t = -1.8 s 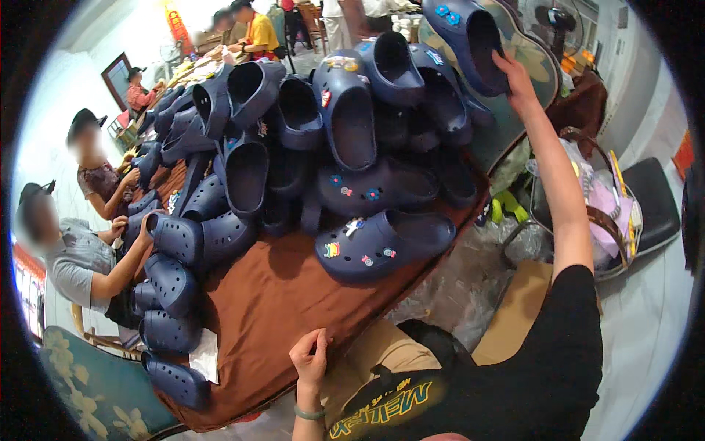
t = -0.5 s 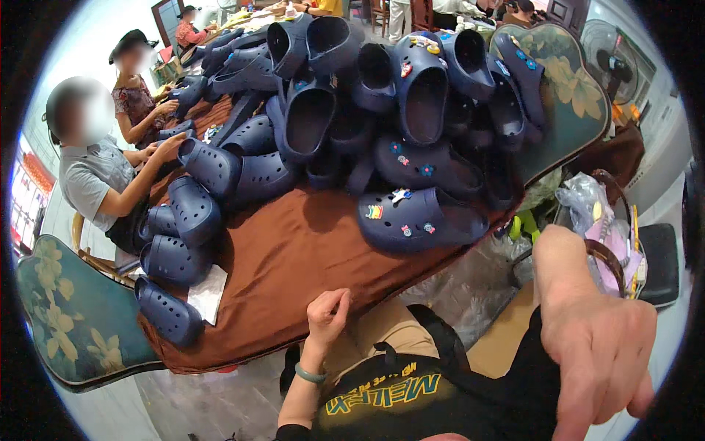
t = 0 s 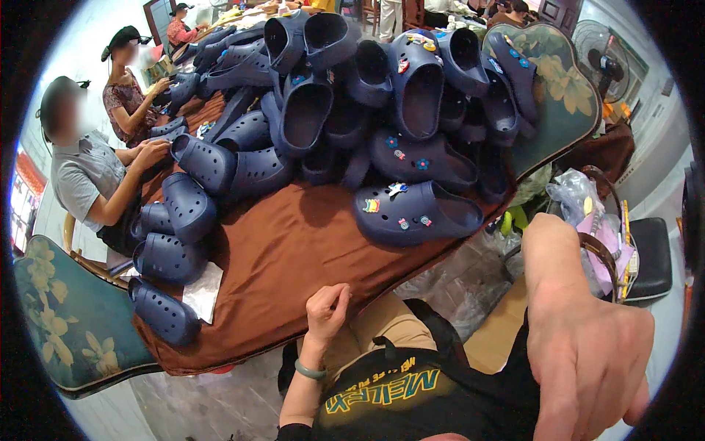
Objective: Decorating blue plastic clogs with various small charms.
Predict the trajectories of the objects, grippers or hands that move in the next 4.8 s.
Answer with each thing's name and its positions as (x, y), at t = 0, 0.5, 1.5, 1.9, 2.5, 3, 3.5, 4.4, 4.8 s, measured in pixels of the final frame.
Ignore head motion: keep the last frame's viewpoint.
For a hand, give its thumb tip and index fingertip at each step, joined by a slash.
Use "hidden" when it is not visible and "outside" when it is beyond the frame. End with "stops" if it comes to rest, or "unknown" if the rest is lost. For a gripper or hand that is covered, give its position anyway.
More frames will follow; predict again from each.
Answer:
navy clog with bunny and heart charms: (284, 42) (284, 42) (284, 42) (284, 42) (277, 45) (230, 134) (279, 293) (279, 307) (284, 304)
white long-eared bunny charm: hidden hidden hidden hidden hidden hidden (275, 264) (274, 273) (285, 226)
small lavender heart charm: hidden hidden hidden hidden hidden hidden (304, 258) (311, 267) (314, 272)
lavender bear charm: hidden hidden hidden hidden hidden (244, 76) (312, 269) (315, 279) (325, 283)
blue and pink lollipop charm: hidden hidden hidden hidden hidden (233, 103) (301, 287) (304, 294) (314, 298)
yellow ring charm: hidden hidden hidden hidden hidden (228, 122) (293, 298) (297, 307) (305, 311)

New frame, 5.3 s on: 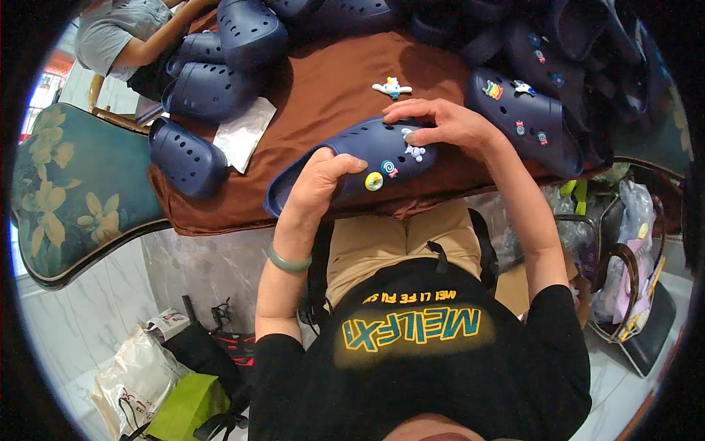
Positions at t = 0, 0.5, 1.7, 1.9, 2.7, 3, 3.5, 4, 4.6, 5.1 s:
navy clog with bunny and heart charms: (352, 164) (348, 165) (345, 162) (347, 164) (339, 162) (343, 158) (339, 150) (348, 144) (349, 150) (348, 165)
small lavender heart charm: (408, 133) hidden (379, 90) stops
lavender bear charm: (414, 152) (413, 148) (414, 149) (409, 148) (410, 102) stops
blue and pink lollipop charm: (389, 169) (388, 166) (391, 165) (390, 166) (389, 163) (394, 146) (394, 95) (437, 83) stops
yellow ring charm: (373, 181) (372, 178) (377, 178) (376, 180) (374, 177) (384, 162) (380, 148) (380, 150) (376, 110) (428, 91)
left hand: (362, 163)/(376, 146) (359, 158)/(371, 151) (362, 160)/(376, 148) (361, 162)/(374, 150) (360, 155)/(372, 147) (366, 145)/(376, 137) (364, 127)/(375, 132) (359, 119)/(370, 133) (353, 126)/(359, 144) (358, 163)/(366, 155)
right hand: (412, 148)/(388, 125) (402, 130)/(394, 119) (410, 164)/(395, 134) (406, 149)/(396, 128) (395, 174)/(378, 133) (389, 154)/(376, 129) (392, 98)/(391, 88) (384, 160)/(373, 121) (371, 114)/(371, 109) (410, 87)/(404, 68)

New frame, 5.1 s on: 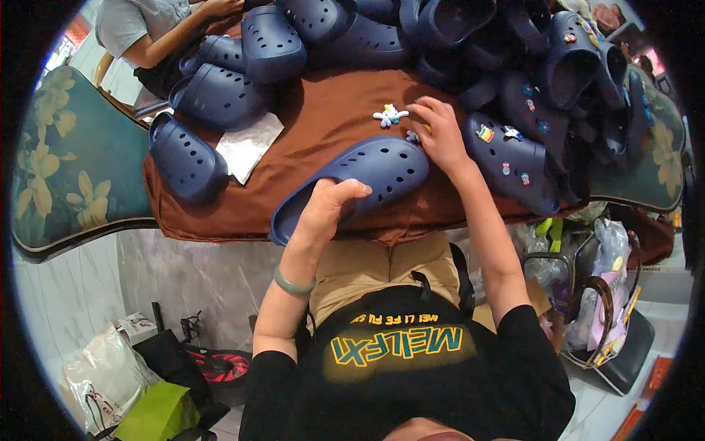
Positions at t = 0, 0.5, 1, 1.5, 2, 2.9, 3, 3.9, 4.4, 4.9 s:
navy clog with bunny and heart charms: (352, 187) (349, 186) (336, 191) (334, 194) (343, 197) (346, 182) (338, 172) (346, 176) stops
white long-eared bunny charm: (390, 115) (395, 100) (351, 161) (351, 161) (349, 162) (341, 154) (324, 147) (339, 148) (339, 150) (345, 152)
yellow ring charm: (427, 129) (426, 130) (425, 132) (425, 132) (425, 132) (425, 132) (425, 132) (425, 130) (414, 155) (407, 135)
left hand: (362, 186)/(368, 181) (370, 194)/(377, 169) (372, 200)/(376, 176) (372, 199)/(377, 178) (371, 192)/(372, 177) (310, 163)/(323, 150) (305, 161)/(320, 148) (379, 174)/(374, 182) (383, 182)/(377, 178) (386, 189)/(380, 182)
right hand: (411, 123)/(409, 105) (404, 108)/(400, 100) (369, 166)/(364, 154) (375, 172)/(364, 165) (377, 161)/(365, 159) (355, 161)/(351, 149) (398, 142)/(394, 128) (426, 135)/(426, 122) (417, 159)/(415, 144) (407, 136)/(404, 130)

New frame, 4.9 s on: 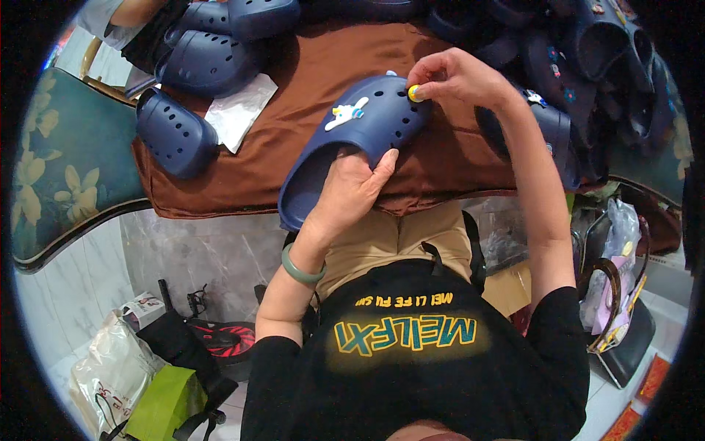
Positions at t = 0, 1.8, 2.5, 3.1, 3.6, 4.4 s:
navy clog with bunny and heart charms: (352, 143) (353, 145) (348, 137) (344, 141) (345, 138) (347, 178)
white long-eared bunny charm: (346, 114) (347, 108) (333, 106) (331, 108) (329, 105) (333, 155)
lavender bear charm: hidden hidden (432, 101) (380, 130) (372, 125) (369, 200)
blue and pink lollipop charm: (451, 82) (451, 82) (451, 82) (451, 82) (451, 82) (452, 124)
yellow ring charm: (416, 94) (407, 91) (389, 85) (389, 85) (385, 83) (398, 147)
left hand: (394, 155)/(386, 146) (395, 145)/(374, 172) (378, 144)/(372, 131) (375, 154)/(375, 131) (371, 151)/(367, 128) (365, 212)/(363, 199)
right hand: (417, 95)/(413, 89) (415, 91)/(402, 75) (424, 111)/(426, 94) (391, 152)/(386, 132) (385, 166)/(375, 132) (453, 125)/(451, 117)

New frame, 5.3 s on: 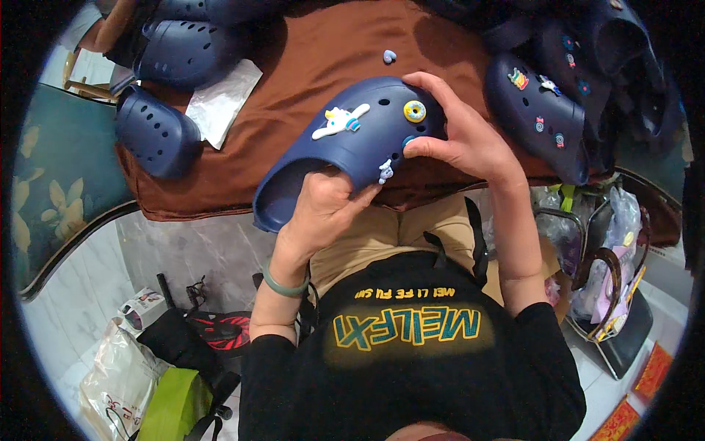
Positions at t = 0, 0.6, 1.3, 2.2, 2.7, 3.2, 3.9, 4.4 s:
navy clog with bunny and heart charms: (348, 149) (345, 145) (348, 145) (331, 156) (337, 144) (448, 106) (599, 228) (585, 173)
white long-eared bunny charm: (340, 120) (336, 109) (345, 112) (342, 112) (336, 105) (379, 95) (605, 216) (566, 171)
small lavender heart charm: (389, 56) (389, 56) (390, 51) (377, 104) (394, 79) (415, 51) (629, 215) (585, 148)
lavender bear charm: (386, 171) (378, 157) (387, 161) (387, 157) (374, 148) (439, 137) (568, 175) (600, 190)
blue and pink lollipop charm: (409, 143) (404, 133) (413, 139) (407, 135) (437, 116) (472, 94) (626, 242) (607, 164)
yellow ring charm: (414, 111) (409, 102) (417, 105) hidden hidden (445, 45) (634, 222) (597, 138)
left hand: (373, 190)/(372, 179) (371, 176)/(370, 158) (379, 181)/(365, 181) (378, 178)/(365, 174) (374, 168)/(368, 157) (447, 192)/(450, 152) (456, 194)/(460, 193) (472, 205)/(472, 197)
right hand: (406, 149)/(414, 78) (402, 131)/(403, 89) (392, 57)/(389, 46) (397, 112)/(393, 106) (386, 113)/(385, 95) (390, 229)/(428, 161) (564, 245)/(571, 237) (577, 217)/(585, 205)

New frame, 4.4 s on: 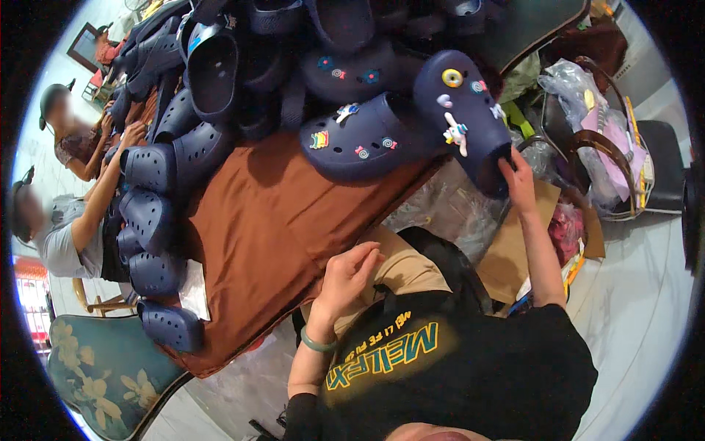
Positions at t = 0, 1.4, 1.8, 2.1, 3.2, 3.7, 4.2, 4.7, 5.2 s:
navy clog with bunny and heart charms: (466, 119) outside outside outside outside stops
navy clog with red and yellow charms: (342, 17) (342, 17) outside (307, 46) (252, 272) (241, 273) (249, 268) (239, 275) (239, 274)
yellow ring charm: (452, 77) outside outside hidden hidden hidden hidden hidden hidden
white cartoon character charm: outside outside outside outside (265, 230) (266, 212) (273, 185) (264, 199) hidden
yellow ring charm: outside outside outside outside (262, 248) (250, 255) (258, 249) (261, 227) (250, 207)
left hand: (374, 253)/(375, 245) (322, 99)/(306, 94) (337, 37)/(332, 49) (288, 138)/(298, 120) (268, 255)/(267, 230) (268, 259)/(267, 229) (269, 256)/(269, 232) stops
right hand: (499, 157)/(500, 138) outside outside outside (300, 230)/(271, 213) (277, 209)/(272, 204) (272, 187)/(271, 175) (276, 224)/(273, 217) (262, 196)/(263, 184)

